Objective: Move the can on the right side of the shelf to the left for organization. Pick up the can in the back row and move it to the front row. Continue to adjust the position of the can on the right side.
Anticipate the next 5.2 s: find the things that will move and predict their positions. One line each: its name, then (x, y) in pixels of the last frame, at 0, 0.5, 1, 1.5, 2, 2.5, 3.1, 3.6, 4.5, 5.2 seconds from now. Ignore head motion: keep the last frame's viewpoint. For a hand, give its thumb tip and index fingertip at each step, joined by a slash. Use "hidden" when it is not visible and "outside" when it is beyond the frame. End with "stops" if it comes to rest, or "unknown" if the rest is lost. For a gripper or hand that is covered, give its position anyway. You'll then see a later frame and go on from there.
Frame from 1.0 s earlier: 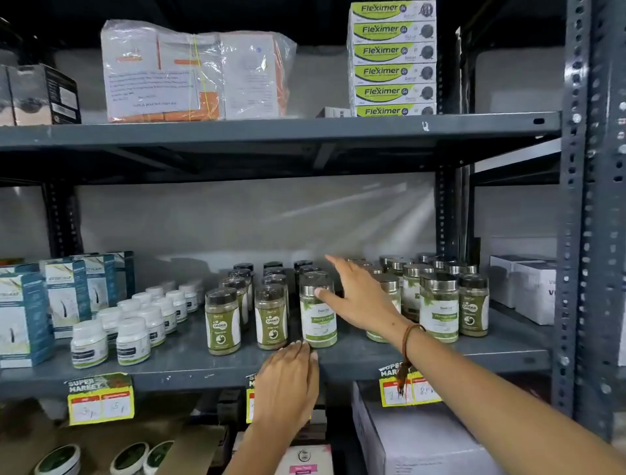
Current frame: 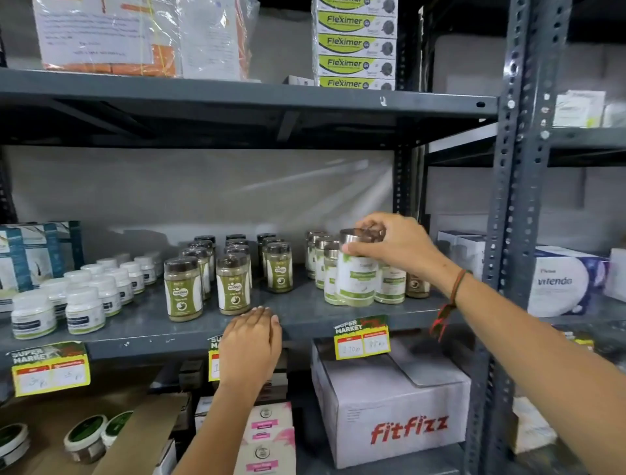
silver-lidded jar with white and green label: (358, 267) (453, 273) stops
dark-lidded jar with olive green label: (418, 279) (418, 279) (418, 279) (418, 279) (418, 270) (417, 218) (302, 244) (282, 277) stops
right hand: (343, 247)/(353, 229) (428, 251)/(449, 242) (428, 256)/(460, 254) (411, 252)/(414, 226) (408, 263)/(410, 246) (408, 217)/(414, 192) (300, 238)/(300, 217) (276, 271)/(274, 249) (383, 243)/(389, 232) (434, 258)/(442, 246)

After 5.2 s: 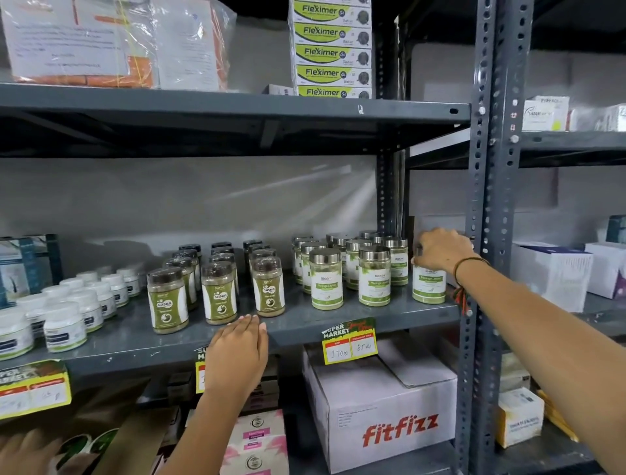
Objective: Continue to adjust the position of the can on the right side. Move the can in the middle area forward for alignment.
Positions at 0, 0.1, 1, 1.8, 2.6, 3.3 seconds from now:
silver-lidded jar with white and green label: (429, 275) (427, 274) (416, 272) stops
right hand: (416, 260)/(423, 248) (413, 262)/(418, 248) (382, 241)/(386, 232) (361, 264)/(369, 246) (283, 258)/(287, 229) (259, 283)/(264, 253)

